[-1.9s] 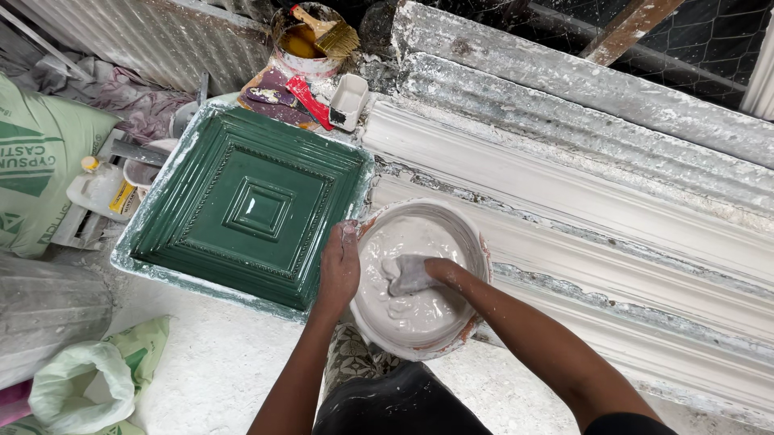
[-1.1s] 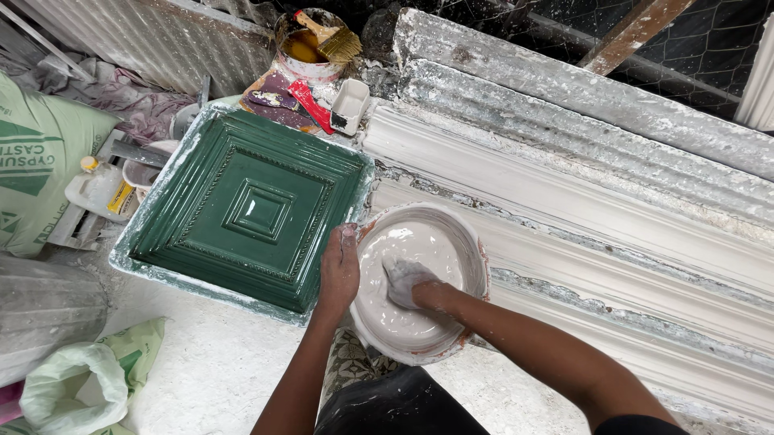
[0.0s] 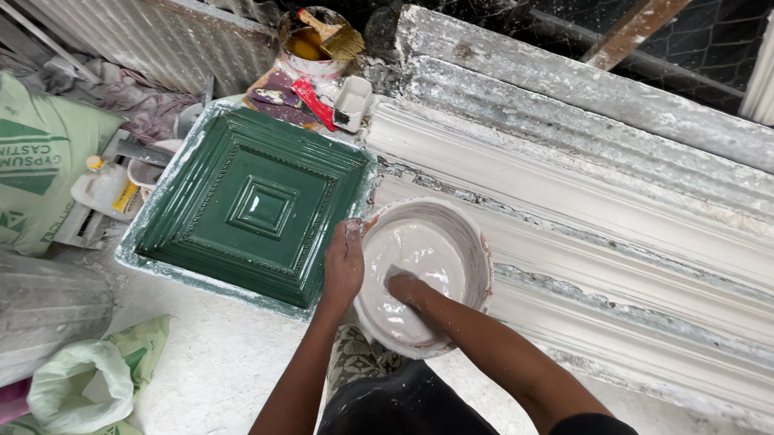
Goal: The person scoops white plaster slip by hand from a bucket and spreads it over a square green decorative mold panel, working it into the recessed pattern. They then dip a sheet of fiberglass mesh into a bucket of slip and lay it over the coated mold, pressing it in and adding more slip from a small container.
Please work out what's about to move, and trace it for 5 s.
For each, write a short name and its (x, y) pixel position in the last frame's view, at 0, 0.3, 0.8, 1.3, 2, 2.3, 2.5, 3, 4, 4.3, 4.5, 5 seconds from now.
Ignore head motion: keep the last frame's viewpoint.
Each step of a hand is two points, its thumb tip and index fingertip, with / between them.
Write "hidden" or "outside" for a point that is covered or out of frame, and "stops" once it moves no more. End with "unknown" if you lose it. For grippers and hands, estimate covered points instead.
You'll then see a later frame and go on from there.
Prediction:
right hand: (384, 288)/(390, 285) (391, 272)/(394, 269) (404, 291)/(410, 289) (391, 266)/(397, 265) (370, 266)/(381, 263) (396, 306)/(399, 301) (419, 309)/(421, 300) (405, 300)/(407, 293) (398, 275)/(389, 269) (417, 290)/(414, 285) (410, 299)/(407, 293) (398, 292)/(396, 287)

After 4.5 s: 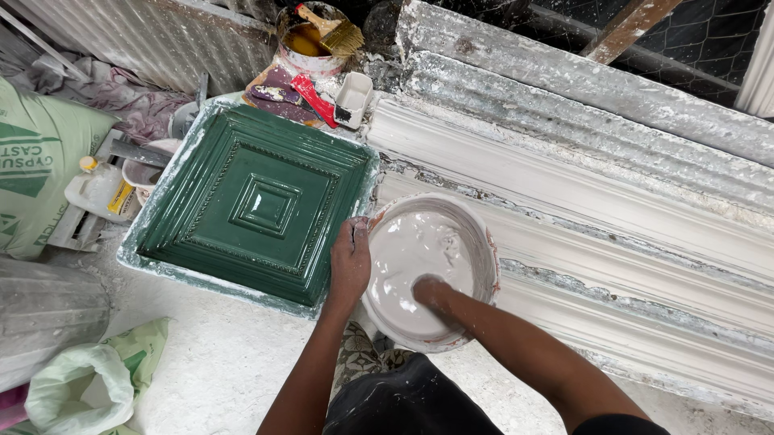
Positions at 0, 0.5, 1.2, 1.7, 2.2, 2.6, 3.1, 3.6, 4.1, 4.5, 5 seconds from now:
small white rectangular plastic scoop container: (353, 98) (353, 98) (353, 98) (353, 98) (351, 102) (375, 177) (418, 213) stops
left hand: (360, 224)/(366, 222) (359, 226)/(365, 222) (343, 171)/(342, 171) (356, 114)/(353, 124) (333, 119)/(331, 117) (347, 185)/(356, 181) (390, 229)/(388, 216) (387, 234)/(386, 215) stops
right hand: (412, 295)/(408, 290) (399, 289)/(398, 284) (422, 303)/(423, 289) (419, 342)/(425, 332) (397, 315)/(404, 306) (411, 319)/(418, 308) (403, 294)/(410, 287) (408, 294)/(413, 286) (405, 321)/(411, 314) (419, 283)/(425, 277) (403, 306)/(407, 299)

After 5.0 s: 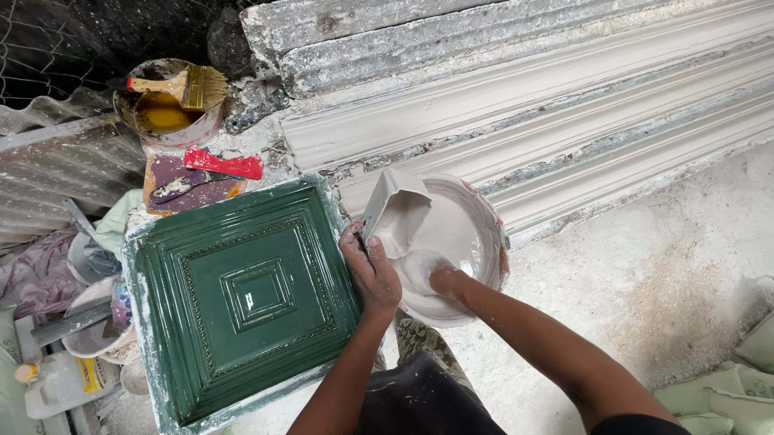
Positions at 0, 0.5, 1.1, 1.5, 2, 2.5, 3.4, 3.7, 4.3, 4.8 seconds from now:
small white rectangular plastic scoop container: (395, 210) (399, 213) (405, 210) (403, 211) (405, 214) (406, 211) (426, 229) (431, 228) (414, 243) (413, 233)
left hand: (372, 240)/(360, 224) (377, 240)/(364, 223) (382, 240)/(367, 222) (381, 240)/(367, 222) (384, 240)/(367, 222) (386, 236)/(368, 218) (426, 246)/(408, 214) (419, 254)/(426, 224) (388, 244)/(391, 234) (378, 246)/(382, 223)
right hand: (416, 277)/(413, 268) (435, 269)/(435, 263) (415, 250)/(414, 244) (411, 279)/(409, 273) (436, 266)/(435, 261) (431, 271)/(427, 266) (454, 230)/(457, 223) (460, 235)/(459, 229) (450, 232)/(446, 227) (458, 220)/(457, 212)

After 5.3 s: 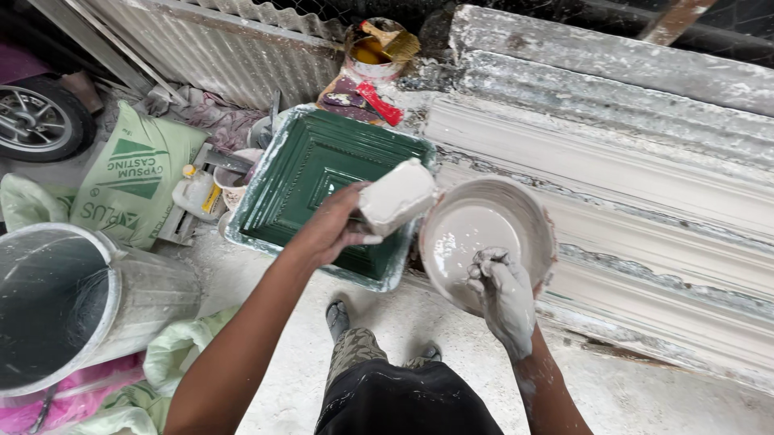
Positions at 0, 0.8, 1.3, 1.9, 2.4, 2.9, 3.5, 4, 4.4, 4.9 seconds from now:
small white rectangular plastic scoop container: (397, 197) (281, 196) (289, 163) (334, 148) (379, 170) (378, 219) (287, 208) (324, 192) (480, 222) (496, 261)
left hand: (363, 195)/(377, 188) (255, 200)/(264, 191) (266, 163)/(266, 156) (319, 151)/(318, 136) (371, 179)/(373, 159) (368, 238)/(378, 214) (283, 231)/(284, 208) (319, 216)/(320, 192) (451, 222)/(469, 196) (480, 271)/(485, 270)
right hand: (488, 264)/(487, 258) (380, 252)/(375, 254) (395, 253)/(391, 254) (410, 257)/(408, 255) (418, 267)/(414, 263) (413, 271)/(409, 267) (406, 269)/(402, 267) (406, 257)/(401, 252) (409, 274)/(403, 268) (429, 320)/(422, 313)

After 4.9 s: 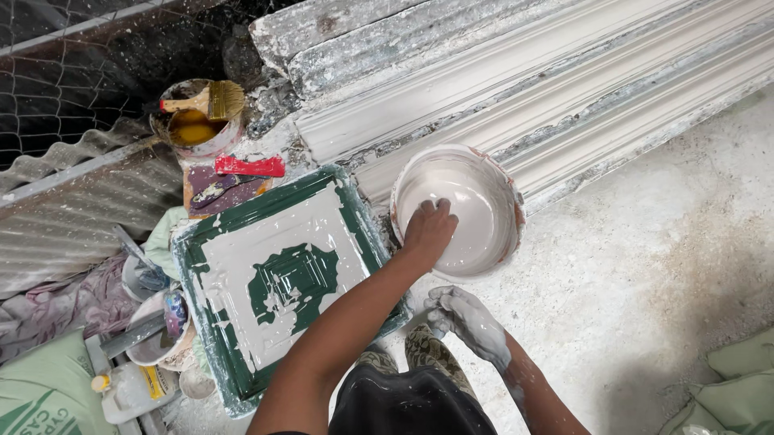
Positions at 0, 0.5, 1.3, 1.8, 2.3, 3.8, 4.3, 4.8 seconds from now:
small white rectangular plastic scoop container: (445, 209) (466, 214) (298, 265) (256, 304) (251, 305) (248, 279) (257, 275) (190, 351)
left hand: (441, 227)/(444, 222) (442, 215)/(441, 202) (274, 282)/(272, 265) (240, 324)/(224, 313) (247, 323)/(220, 309) (284, 297)/(255, 274) (278, 299)/(246, 283) (197, 378)/(180, 377)
right hand: (444, 299)/(434, 298) (441, 294)/(432, 297) (389, 285)/(382, 287) (379, 278)/(376, 283) (375, 285)/(371, 287) (363, 293)/(356, 288) (362, 300)/(350, 272) (295, 319)/(272, 293)

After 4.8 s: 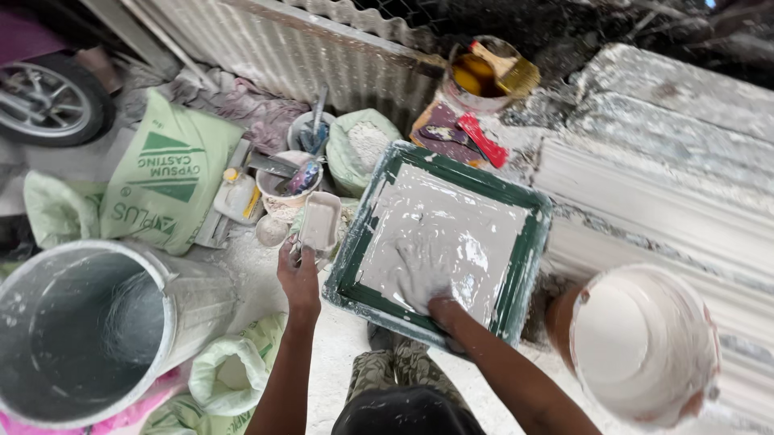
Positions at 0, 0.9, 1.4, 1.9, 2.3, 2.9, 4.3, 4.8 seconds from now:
small white rectangular plastic scoop container: (318, 224) (334, 234) (333, 230) (309, 252) (287, 276) (284, 295) (348, 226) (377, 221)
left hand: (307, 246)/(296, 234) (321, 254)/(320, 247) (320, 248)/(320, 243) (299, 276)/(297, 267) (281, 304)/(278, 295) (276, 328)/(271, 316) (321, 252)/(324, 224) (342, 244)/(348, 217)
right hand: (395, 275)/(398, 240) (376, 214)/(399, 192) (363, 317)/(374, 277) (389, 322)/(378, 294) (456, 342)/(441, 312) (378, 314)/(367, 283) (481, 276)/(516, 262) (477, 289)/(512, 272)

